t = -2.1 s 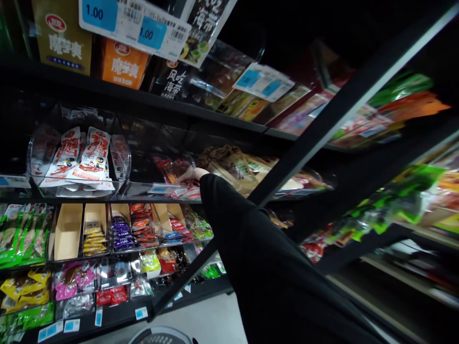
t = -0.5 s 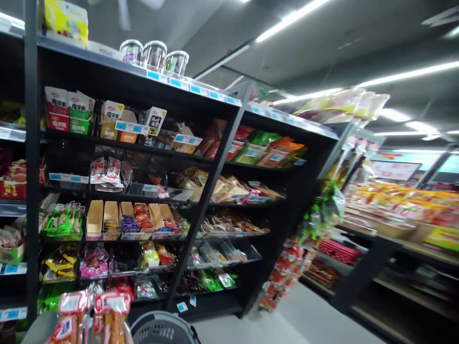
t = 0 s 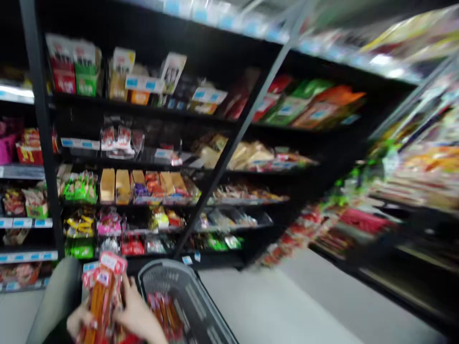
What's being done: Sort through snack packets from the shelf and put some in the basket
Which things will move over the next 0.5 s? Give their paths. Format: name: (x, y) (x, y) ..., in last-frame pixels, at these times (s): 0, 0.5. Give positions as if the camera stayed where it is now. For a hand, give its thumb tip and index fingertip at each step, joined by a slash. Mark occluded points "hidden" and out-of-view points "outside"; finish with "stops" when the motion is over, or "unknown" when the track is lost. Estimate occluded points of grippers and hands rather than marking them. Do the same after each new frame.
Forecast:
bunch of red-edged snack packets: (103, 298) (119, 308)
right hand: (114, 311)/(112, 266) (129, 316)/(134, 287)

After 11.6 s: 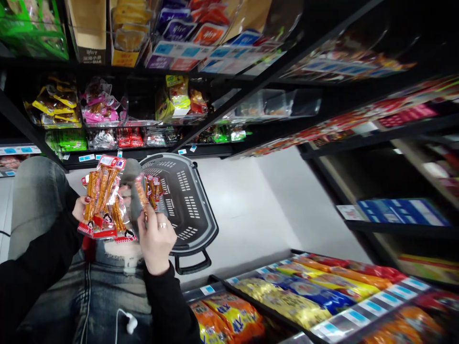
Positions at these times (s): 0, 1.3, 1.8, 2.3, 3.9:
red-edged orange snack packet: (142, 198) (126, 206) (133, 212) (158, 205) (152, 202)
left hand: (95, 195)/(105, 190) (93, 206)/(100, 204) (93, 203)/(104, 199) (94, 212)/(106, 204) (93, 214)/(106, 206)
right hand: (143, 216)/(142, 205) (128, 207)/(129, 209) (136, 223)/(135, 221) (159, 213)/(159, 207) (156, 209)/(159, 199)

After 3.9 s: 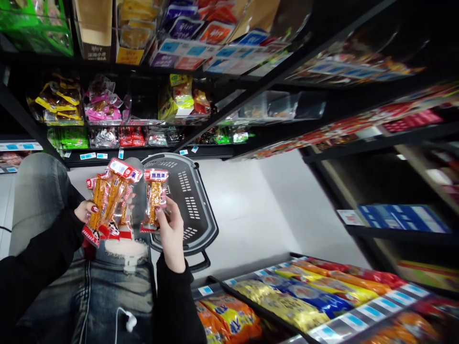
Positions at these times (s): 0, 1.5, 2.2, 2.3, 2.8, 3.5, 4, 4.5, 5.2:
red-edged orange snack packet: hidden hidden (110, 199) (115, 201) (186, 214) (144, 209) (148, 212) (169, 209) (157, 216)
right hand: (157, 208)/(161, 198) (128, 208)/(120, 212) (110, 217)/(117, 212) (115, 217)/(121, 214) (185, 220)/(172, 232) (141, 226)/(142, 228) (156, 228)/(153, 211) (182, 216)/(156, 206) (150, 218)/(153, 213)

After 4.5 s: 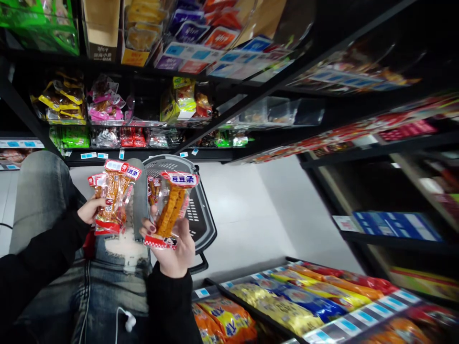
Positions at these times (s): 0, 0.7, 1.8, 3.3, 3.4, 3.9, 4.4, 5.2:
bunch of red-edged snack packets: (113, 197) (113, 198) (115, 200) (118, 205) (119, 206) (114, 203) stops
red-edged orange snack packet: (171, 210) (159, 217) (134, 202) hidden hidden hidden hidden hidden
red-edged orange snack packet: hidden hidden hidden (116, 205) (117, 207) (126, 208) (182, 221) (162, 203)
right hand: (184, 218)/(158, 207) (152, 219)/(155, 214) (135, 211)/(135, 200) (137, 209)/(130, 203) (143, 211)/(141, 205) (131, 213)/(132, 222) (175, 219)/(175, 215) (167, 208)/(178, 193)

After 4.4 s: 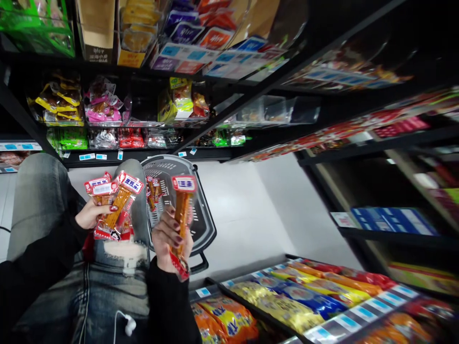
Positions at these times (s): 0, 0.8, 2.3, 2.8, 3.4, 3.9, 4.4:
bunch of red-edged snack packets: (115, 204) (114, 205) (125, 221) (130, 217) (130, 217) (130, 214) (123, 212)
red-edged orange snack packet: (181, 222) (160, 204) hidden hidden hidden hidden hidden
left hand: (115, 209)/(117, 198) (115, 212)/(115, 197) (124, 239)/(131, 228) (133, 243)/(148, 204) (130, 247)/(141, 238) (129, 239)/(143, 218) (120, 221)/(122, 198)
right hand: (173, 220)/(174, 216) (165, 209)/(176, 193) (125, 223)/(129, 202) (135, 220)/(132, 203) (125, 215)/(124, 197) (130, 221)/(126, 200) (131, 213)/(129, 201)

